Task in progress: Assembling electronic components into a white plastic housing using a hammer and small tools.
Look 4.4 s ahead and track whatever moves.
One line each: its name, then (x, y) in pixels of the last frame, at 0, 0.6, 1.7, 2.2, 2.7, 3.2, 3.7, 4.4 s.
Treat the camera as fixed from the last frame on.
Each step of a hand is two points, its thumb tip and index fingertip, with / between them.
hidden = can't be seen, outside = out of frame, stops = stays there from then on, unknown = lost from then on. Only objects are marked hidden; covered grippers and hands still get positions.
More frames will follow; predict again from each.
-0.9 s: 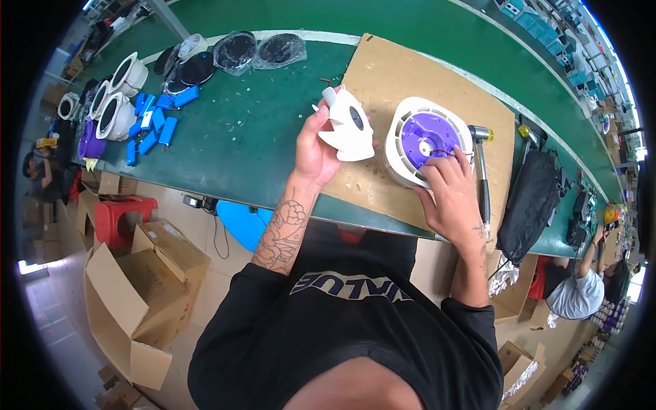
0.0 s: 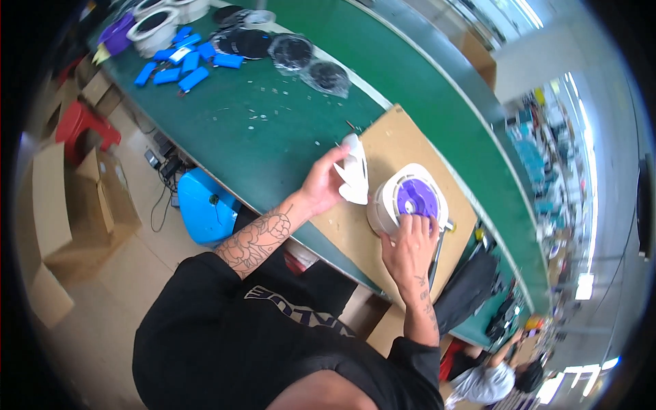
white plastic housing with purple insert: (407, 203) (442, 115) (466, 139) stops
white plastic fan blade: (354, 170) (346, 172) (425, 107) (429, 112) stops
left hand: (343, 145)/(362, 153) (352, 152)/(367, 156) (345, 150)/(361, 142) (348, 166)/(371, 181) (346, 172)/(368, 184) (269, 263)/(279, 259) (251, 250)/(243, 253) (308, 242)/(312, 213)
right hand: (388, 234)/(401, 222) (429, 129)/(442, 114) (423, 108)/(419, 107) (422, 113)/(418, 122) (426, 265)/(441, 254) (429, 267)/(437, 261) (440, 269)/(442, 268) (440, 272)/(443, 270)

